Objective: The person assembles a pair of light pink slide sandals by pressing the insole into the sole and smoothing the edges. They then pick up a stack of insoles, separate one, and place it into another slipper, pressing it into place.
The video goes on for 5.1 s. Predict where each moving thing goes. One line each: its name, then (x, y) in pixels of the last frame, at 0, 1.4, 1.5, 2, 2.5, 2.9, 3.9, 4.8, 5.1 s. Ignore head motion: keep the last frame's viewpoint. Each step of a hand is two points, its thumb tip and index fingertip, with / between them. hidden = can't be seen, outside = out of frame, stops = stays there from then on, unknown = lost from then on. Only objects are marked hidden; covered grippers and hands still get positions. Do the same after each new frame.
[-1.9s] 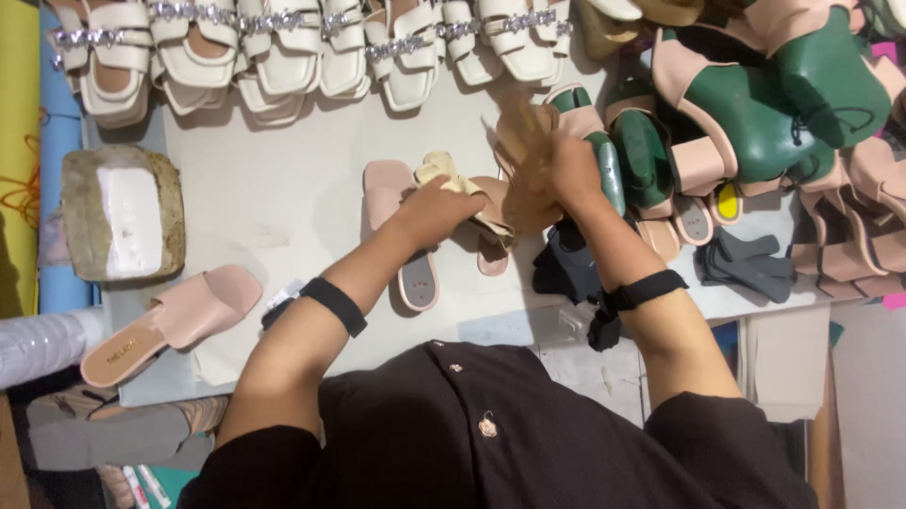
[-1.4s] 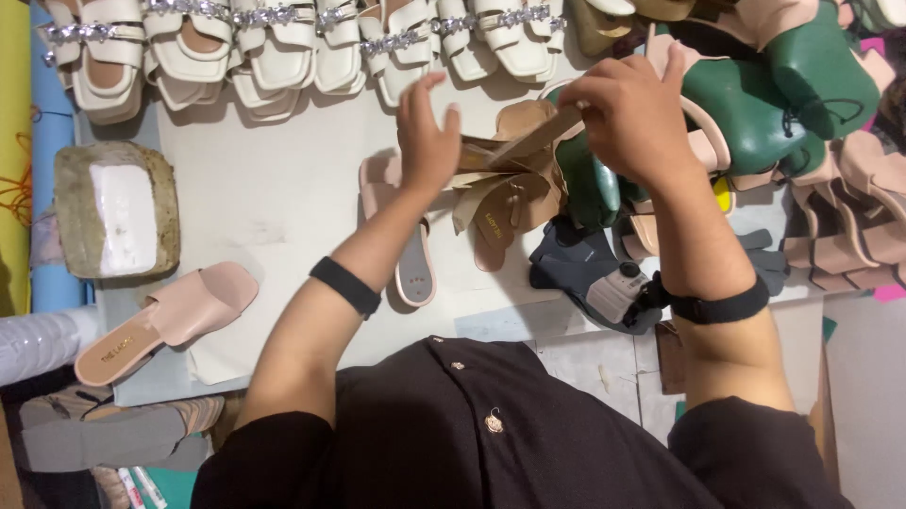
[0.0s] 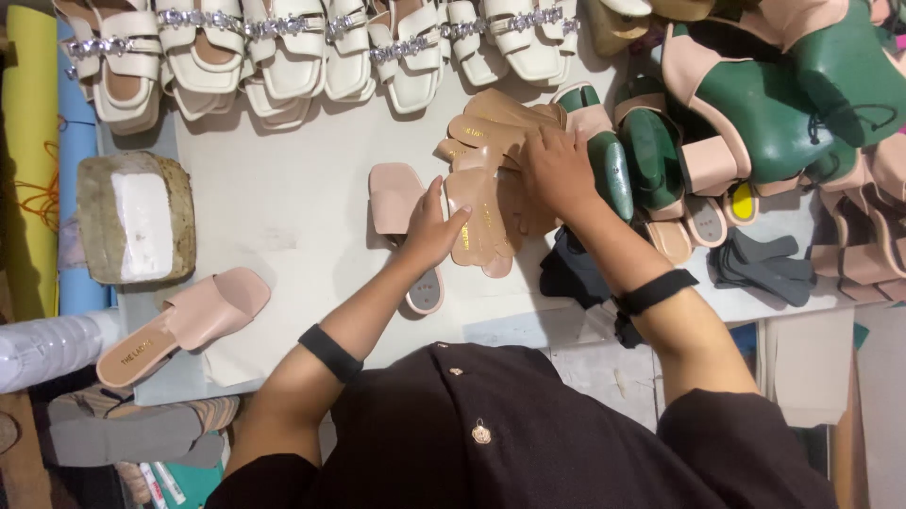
thick stack of tan insoles: (521, 141) (536, 168) (535, 164) (532, 161) (539, 162) (541, 152) stops
left hand: (469, 207)/(435, 174) (442, 198)/(441, 183) (449, 199)/(449, 186) (463, 199)/(465, 181) (474, 181)/(468, 141) (494, 170)/(495, 165) (452, 171)/(477, 177) (382, 164)/(407, 170) (464, 186)/(438, 167)
right hand: (524, 159)/(533, 135) (525, 149)/(515, 118) (549, 154)/(538, 141) (536, 163)/(540, 168) (540, 170)/(549, 153) (548, 204)/(531, 191) (465, 253)/(439, 241) (597, 153)/(594, 137) (511, 199)/(524, 154)

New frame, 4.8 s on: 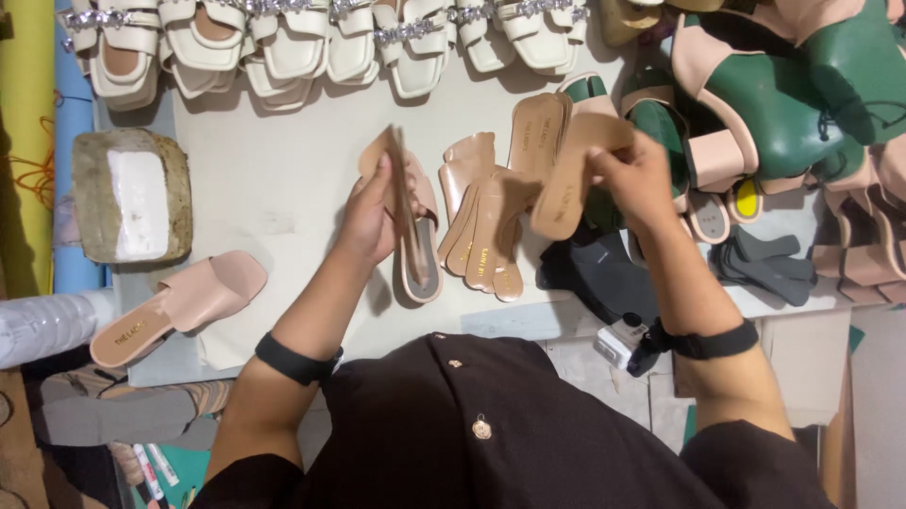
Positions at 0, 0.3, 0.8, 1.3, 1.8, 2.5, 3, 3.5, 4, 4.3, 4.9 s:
thick stack of tan insoles: (538, 146) (538, 146) (525, 152) (551, 140) (523, 183) (530, 178) (524, 167) (530, 182) stops
left hand: (377, 157)/(403, 164) (461, 180)/(435, 160) (383, 169)/(361, 143) (405, 168)/(401, 153) (446, 155)/(444, 138) (510, 210)/(510, 191) (511, 194)/(511, 179) (518, 152)/(525, 154) (531, 164)/(537, 163) (531, 164)/(533, 166) (531, 167)/(534, 174)
right hand: (597, 147)/(594, 131) (509, 193)/(523, 148) (525, 144)/(538, 80) (577, 107)/(600, 69) (548, 207)/(561, 207) (543, 129)/(549, 128) (550, 167)/(551, 171) (551, 171)/(553, 173) (553, 195)/(553, 190) (562, 187)/(562, 184) (529, 170)/(542, 170)

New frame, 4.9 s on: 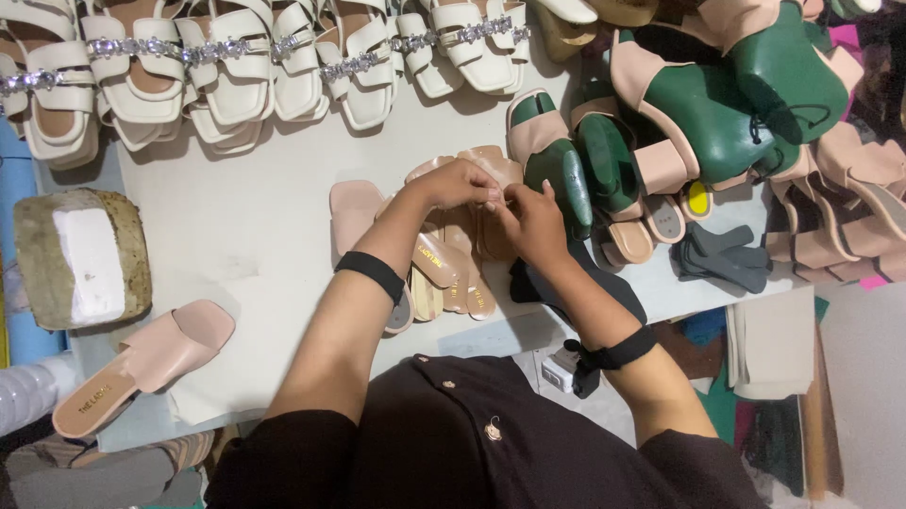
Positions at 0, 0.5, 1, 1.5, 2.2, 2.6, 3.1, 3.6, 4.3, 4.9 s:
light pink slide sandal: (367, 249) (367, 249) (367, 249) (367, 249) (367, 249) (367, 249) (367, 249) (367, 249) (342, 270) (327, 289)
tan insole with gold lettering: hidden hidden hidden (517, 210) (518, 247) (357, 315) (186, 363) (200, 341) (258, 315) (269, 339)
left hand: (494, 196)/(498, 202) (498, 195)/(495, 194) (495, 207)/(495, 205) (448, 173)/(453, 169) (492, 218)/(505, 192) (368, 293)/(379, 257) (171, 338)/(187, 305) (186, 312)/(209, 290) (245, 290)/(284, 284) (242, 307)/(266, 296)
right hand: (491, 203)/(503, 201) (509, 199)/(499, 188) (504, 203)/(508, 206) (560, 245)/(560, 246) (572, 250)/(562, 251) (370, 299)/(354, 282) (381, 267)/(365, 214) (392, 250)/(397, 232) (343, 279)/(326, 238) (338, 283)/(331, 262)

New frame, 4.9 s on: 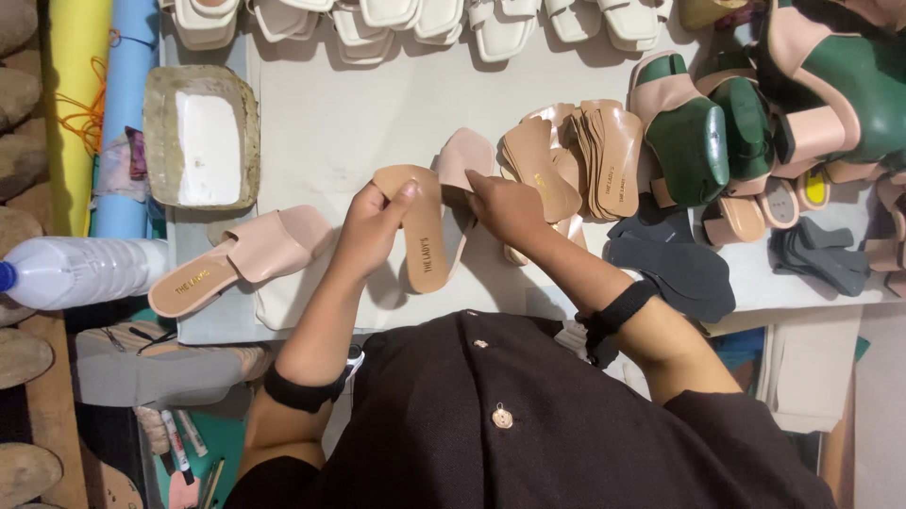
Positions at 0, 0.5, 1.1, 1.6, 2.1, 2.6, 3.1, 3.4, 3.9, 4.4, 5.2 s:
tan insole with gold lettering: (419, 226) (460, 227) (468, 218) (455, 235) stops
left hand: (407, 184)/(419, 183) (458, 198)/(452, 190) (422, 283)/(424, 245) (418, 275)/(427, 250) (426, 269)/(425, 255) (429, 273)/(423, 255) (432, 277)/(425, 259) (434, 277)/(426, 259) (435, 268)/(425, 258) (435, 277)/(426, 257) (435, 281)/(426, 257)
right hand: (474, 190)/(469, 168) (460, 217)/(453, 189) (486, 193)/(486, 192) (468, 210)/(467, 207) stops

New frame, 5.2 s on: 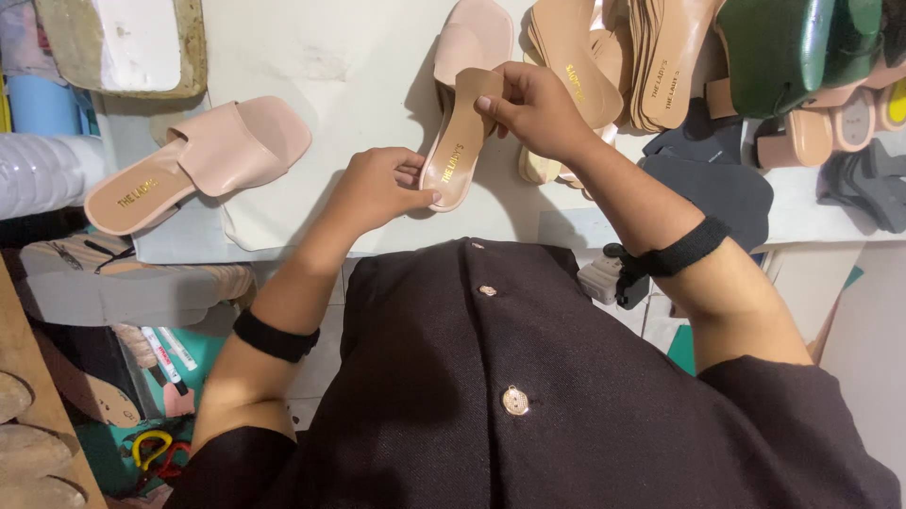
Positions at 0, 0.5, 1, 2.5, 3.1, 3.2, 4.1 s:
tan insole with gold lettering: (462, 137) (458, 144) (448, 154) (447, 110) stops
left hand: (436, 198)/(425, 169) (444, 198)/(425, 166) (442, 199)/(420, 127) (444, 193)/(456, 137) (469, 178)/(465, 124) (473, 179)/(465, 127) (484, 167)/(463, 125)
right hand: (478, 100)/(479, 99) (478, 110)/(479, 102) (473, 144)/(468, 125) (503, 140)/(473, 102) (511, 140)/(473, 104) stops

